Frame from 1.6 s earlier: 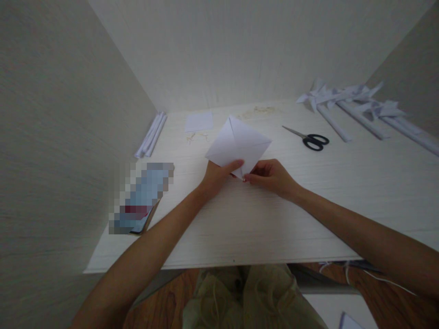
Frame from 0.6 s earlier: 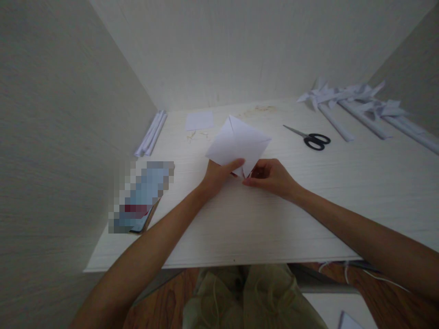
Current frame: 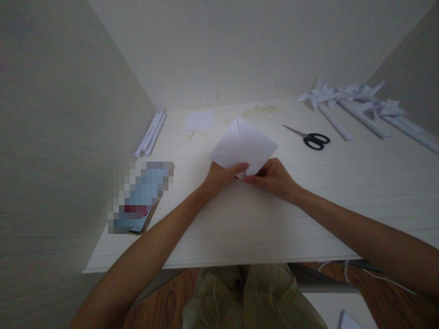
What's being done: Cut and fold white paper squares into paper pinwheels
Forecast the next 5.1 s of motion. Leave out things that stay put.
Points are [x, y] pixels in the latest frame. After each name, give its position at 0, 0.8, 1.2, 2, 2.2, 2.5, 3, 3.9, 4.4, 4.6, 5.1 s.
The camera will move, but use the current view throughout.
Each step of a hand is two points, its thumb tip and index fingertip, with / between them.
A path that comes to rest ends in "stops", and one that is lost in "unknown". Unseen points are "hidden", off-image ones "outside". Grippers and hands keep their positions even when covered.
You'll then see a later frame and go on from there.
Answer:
white paper square pinwheel head: [244, 148] [242, 148] [238, 146] [237, 151] [238, 151] [241, 150] [246, 153] [248, 155] [247, 164] stops
left hand: [248, 164]/[244, 154] [248, 163]/[243, 152] [245, 159]/[239, 151] [232, 148]/[229, 148] [231, 147]/[228, 149] [235, 150]/[233, 152] [240, 155]/[238, 158] [244, 160]/[243, 162] [244, 166]/[243, 167] stops
right hand: [242, 180]/[245, 182] [242, 179]/[246, 181] [242, 175]/[252, 177] [252, 172]/[249, 169] [250, 172]/[247, 169] [250, 167]/[251, 166] [250, 161]/[253, 163] [253, 159]/[258, 161] [251, 166]/[255, 168] stops

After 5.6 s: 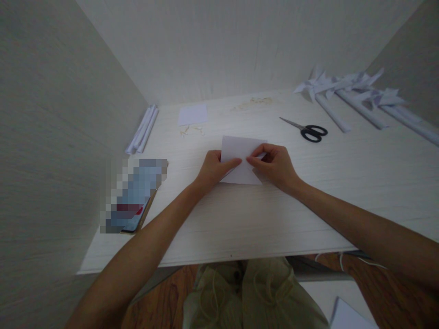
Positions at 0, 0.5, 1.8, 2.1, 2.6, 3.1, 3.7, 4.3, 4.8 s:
white paper square pinwheel head: [244, 159] [244, 156] [243, 158] [238, 154] [237, 153] [239, 154] stops
left hand: [242, 161]/[238, 165] [245, 158]/[241, 159] [241, 160]/[237, 162] [236, 154]/[232, 156] [235, 153]/[232, 153] [239, 156]/[235, 157] [240, 156]/[237, 158] stops
right hand: [247, 159]/[253, 160] [249, 155]/[266, 127] [263, 145]/[266, 147] [269, 142]/[273, 147] [250, 162]/[249, 157] [248, 153]/[250, 159] [245, 156]/[248, 159] stops

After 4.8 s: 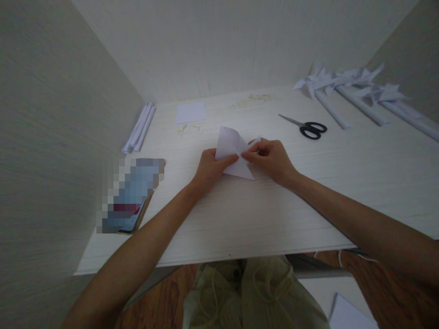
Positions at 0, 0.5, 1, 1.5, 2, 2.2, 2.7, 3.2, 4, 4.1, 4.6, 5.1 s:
white paper square pinwheel head: [239, 154] [238, 154] [238, 154] [239, 154] [241, 156] [241, 156] [246, 180] [247, 185] [245, 180] [243, 167] [231, 150] [236, 153]
left hand: [238, 157]/[236, 159] [239, 158]/[237, 158] [238, 159]/[235, 160] [237, 157]/[235, 158] [240, 157]/[237, 160] [241, 158]/[237, 161] [243, 172]/[241, 163] [246, 186]/[235, 169] [244, 180]/[232, 166] [241, 169]/[226, 159] [228, 150]/[214, 148] [233, 153]/[217, 150]
right hand: [242, 155]/[245, 158] [242, 155]/[245, 159] [241, 156]/[244, 160] [241, 156]/[245, 159] [245, 156]/[258, 133] [245, 157]/[262, 130] [252, 180]/[242, 145] [250, 184]/[237, 146] [247, 177]/[242, 147] [246, 162]/[247, 139] [251, 156]/[246, 155] [246, 156]/[247, 158]

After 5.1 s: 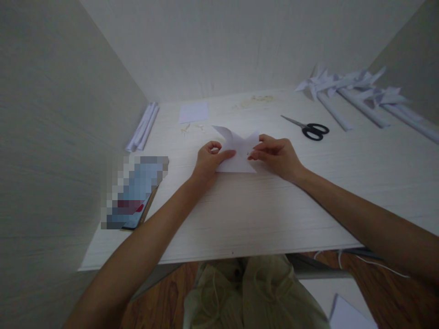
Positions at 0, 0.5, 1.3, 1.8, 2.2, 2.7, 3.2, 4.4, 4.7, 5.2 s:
white paper square pinwheel head: [239, 152] [241, 153] [242, 153] [242, 153] [243, 153] [243, 153] [243, 154] [246, 155] [247, 155] [252, 172]
left hand: [237, 152]/[221, 149] [240, 154]/[224, 149] [243, 156]/[226, 150] [242, 155]/[228, 151] [242, 155]/[228, 151] [243, 155]/[228, 151] [243, 155]/[228, 151] [245, 155]/[235, 149] [246, 155]/[237, 147] [252, 172]/[247, 160]
right hand: [250, 155]/[251, 157] [246, 155]/[250, 159] [246, 154]/[251, 158] [245, 154]/[250, 159] [245, 154]/[250, 159] [246, 153]/[249, 159] [246, 153]/[249, 159] [247, 153]/[263, 129] [248, 153]/[261, 129] [255, 172]/[249, 141]

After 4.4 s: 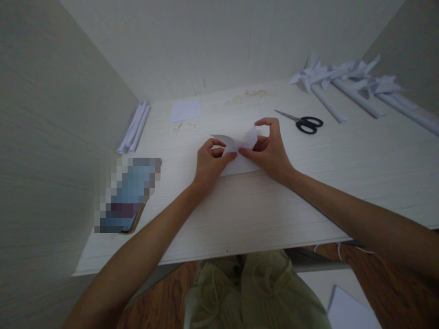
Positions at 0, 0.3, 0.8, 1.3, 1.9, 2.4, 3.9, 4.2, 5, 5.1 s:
white paper square pinwheel head: [238, 153] [239, 152] [245, 170] [245, 172] [244, 171] [226, 147] [233, 150] stops
left hand: [237, 153]/[227, 147] [238, 153]/[229, 145] [244, 170]/[239, 158] [244, 174]/[240, 160] [243, 173]/[238, 159] [221, 147]/[212, 141] [232, 153]/[221, 145] stops
right hand: [239, 151]/[254, 125] [240, 151]/[253, 125] [248, 169]/[241, 138] [247, 170]/[240, 138] [246, 170]/[240, 138] [246, 147]/[244, 133] [239, 150]/[243, 152] stops

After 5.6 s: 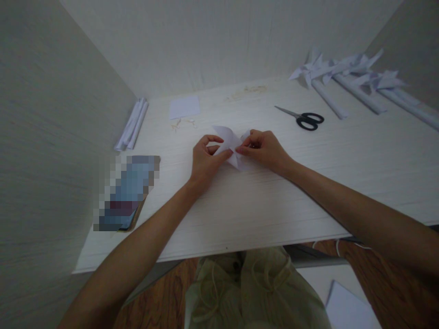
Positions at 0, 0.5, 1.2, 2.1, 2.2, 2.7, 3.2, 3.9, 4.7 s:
right hand: [236, 150]/[240, 153] [236, 151]/[241, 153] [235, 149]/[240, 153] [235, 150]/[240, 153] [235, 150]/[240, 153] [235, 150]/[240, 153] [236, 150]/[241, 153] [238, 152]/[251, 140] [240, 150]/[252, 137]

